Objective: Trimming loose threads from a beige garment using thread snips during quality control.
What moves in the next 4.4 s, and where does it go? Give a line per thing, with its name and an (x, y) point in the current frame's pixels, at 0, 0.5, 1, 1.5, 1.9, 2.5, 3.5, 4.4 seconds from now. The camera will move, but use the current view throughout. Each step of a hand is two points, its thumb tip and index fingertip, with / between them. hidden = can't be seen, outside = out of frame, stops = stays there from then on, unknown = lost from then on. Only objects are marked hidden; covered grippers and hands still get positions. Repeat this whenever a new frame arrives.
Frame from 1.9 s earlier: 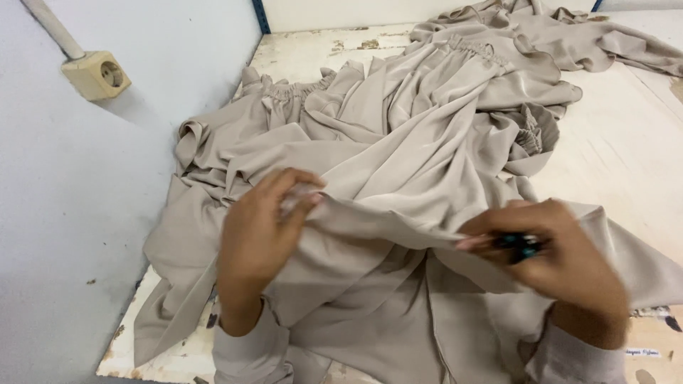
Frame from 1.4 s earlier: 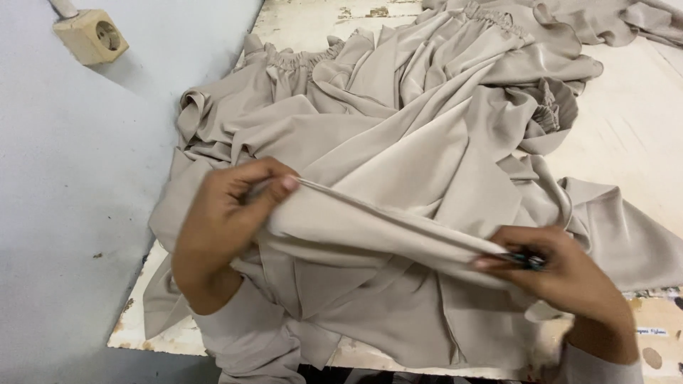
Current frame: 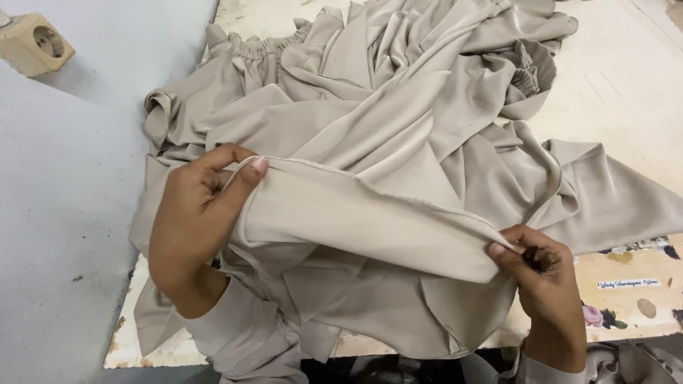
beige garment with elastic waistband: (374, 197) (391, 217) (398, 269) (432, 264) (417, 294) (459, 327) (441, 300) (436, 306)
black and teal thread snips: hidden (454, 234) (457, 204) (459, 181) (465, 193) (564, 268) (511, 286) (489, 279)
right hand: (490, 246)/(493, 254) (429, 254)/(427, 165) (379, 359)/(348, 340) (441, 188)/(450, 173) (446, 199)/(437, 182) (500, 254)/(499, 235) (478, 286)/(506, 268) (463, 274)/(487, 265)

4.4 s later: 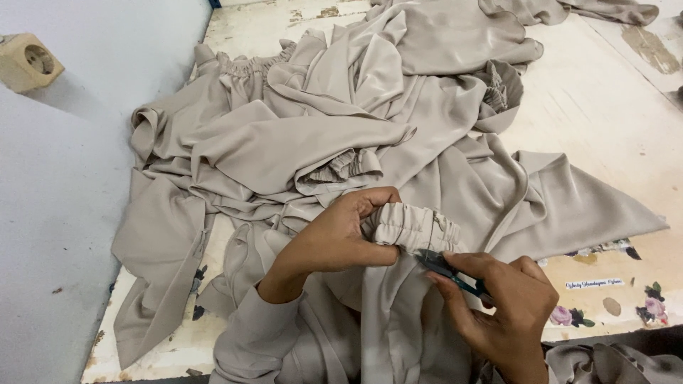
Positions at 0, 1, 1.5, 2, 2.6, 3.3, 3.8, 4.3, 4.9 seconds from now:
beige garment with elastic waistband: (403, 299) (412, 305) (420, 302) (406, 298) (407, 296) (405, 299) (407, 301) stops
black and teal thread snips: (454, 274) (486, 277) (512, 295) (458, 259) (468, 257) (471, 262) (467, 262) (470, 269) (462, 267)
left hand: (392, 253)/(387, 234) (413, 268)/(428, 248) (411, 231)/(395, 222) (412, 234)/(417, 225) (412, 233)/(418, 224) (409, 239)/(419, 229) (410, 242)/(420, 231) (403, 246)/(417, 239) (403, 249)/(420, 243)
right hand: (431, 271)/(452, 261) (448, 258)/(450, 238) (479, 269)/(477, 269) (436, 255)/(456, 241) (453, 252)/(464, 242) (453, 263)/(469, 244) (452, 260)/(460, 246) (453, 265)/(461, 255) (445, 266)/(459, 256)

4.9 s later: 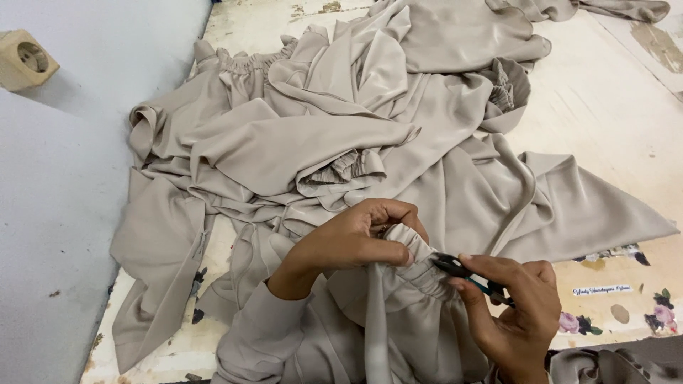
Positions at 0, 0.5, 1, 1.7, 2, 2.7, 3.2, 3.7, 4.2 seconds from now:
black and teal thread snips: (470, 276) (459, 268) (510, 271) (468, 322) (485, 336) (492, 274) (477, 270) (467, 273) (463, 271)
left hand: (408, 258)/(427, 251) (408, 258)/(427, 249) (412, 248)/(419, 247) (429, 244)/(399, 230) (426, 246)/(403, 231) (413, 254)/(394, 229) (414, 263)/(407, 238) (401, 276)/(402, 248) (402, 274)/(400, 245)
right hand: (452, 275)/(466, 265) (453, 264)/(463, 260) (489, 253)/(480, 245) (433, 285)/(445, 266) (455, 314)/(449, 304) (470, 273)/(490, 254) (453, 267)/(467, 254) (446, 277)/(455, 257) (451, 269)/(458, 259)

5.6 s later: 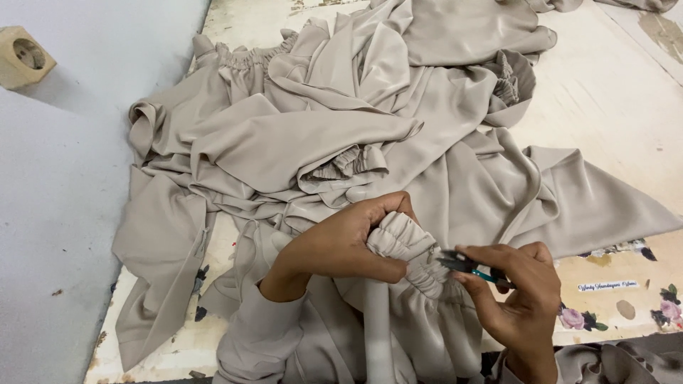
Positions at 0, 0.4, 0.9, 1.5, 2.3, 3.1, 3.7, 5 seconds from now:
beige garment with elastic waistband: (416, 318) (417, 318) (421, 315) (407, 325) (398, 320) (401, 318) (399, 323) (400, 326)
black and teal thread snips: (475, 269) (477, 268) (482, 268) (452, 269) (414, 271) (428, 265) (419, 272) (449, 309)
left hand: (408, 273)/(407, 244) (409, 271)/(415, 242) (415, 269)/(427, 239) (412, 242)/(401, 268) (394, 252)/(410, 269) (393, 255)/(421, 261) (415, 280)/(423, 270) (408, 269)/(412, 252)
right hand: (451, 272)/(463, 253) (456, 269)/(464, 253) (446, 279)/(453, 243) (425, 256)/(431, 274) (429, 268)/(426, 266) (428, 266)/(434, 257) (420, 270)/(425, 264) (446, 319)/(422, 312)

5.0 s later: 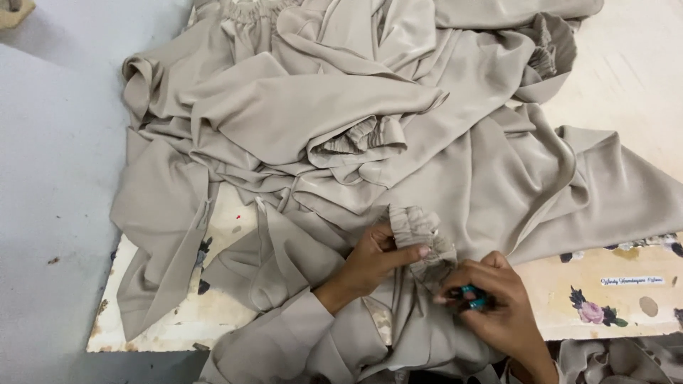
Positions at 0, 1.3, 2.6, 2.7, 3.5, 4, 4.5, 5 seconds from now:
black and teal thread snips: (470, 298) (444, 256) (447, 257) (448, 256) (448, 251) (445, 250) (456, 250) (488, 278)
left hand: (427, 252)/(431, 235) (422, 241)/(424, 233) (404, 222)/(422, 231) (400, 222)/(411, 224) (399, 217)/(417, 215) (399, 218)/(418, 220) (402, 224)/(419, 218) (416, 237)/(427, 226)
right hand: (464, 307)/(440, 299) (430, 258)/(441, 239) (435, 257)/(447, 240) (436, 257)/(450, 241) (431, 250)/(444, 235) (430, 251)/(438, 236) (446, 248)/(452, 236) (479, 276)/(470, 268)

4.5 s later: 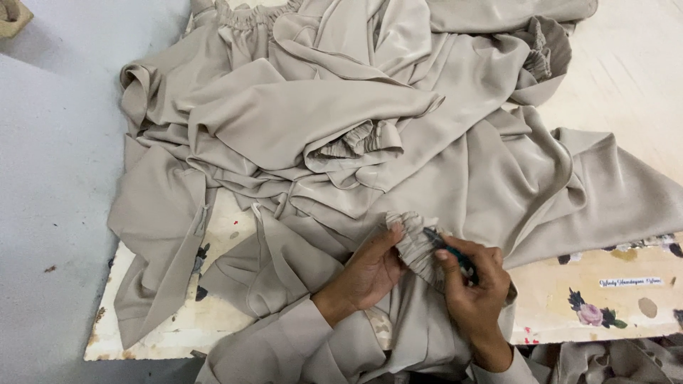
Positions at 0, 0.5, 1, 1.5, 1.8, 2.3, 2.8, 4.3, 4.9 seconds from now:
black and teal thread snips: (452, 254) (485, 281) (477, 261) (467, 261) (457, 260) (460, 262) (461, 262) (513, 306) (512, 296)
left hand: (398, 228)/(415, 221) (412, 241)/(423, 230) (408, 238)/(417, 231) (408, 237)/(418, 230) (408, 243)/(415, 227) (411, 244)/(419, 229) (419, 262)/(419, 238) (428, 273)/(429, 247) (425, 270)/(423, 245)
right hand: (443, 252)/(448, 239) (475, 279)/(466, 272) (461, 265)/(473, 243) (454, 262)/(464, 247) (453, 259)/(461, 252) (453, 260)/(461, 250) (452, 263)/(464, 252) (494, 276)/(489, 280) (495, 269)/(489, 268)

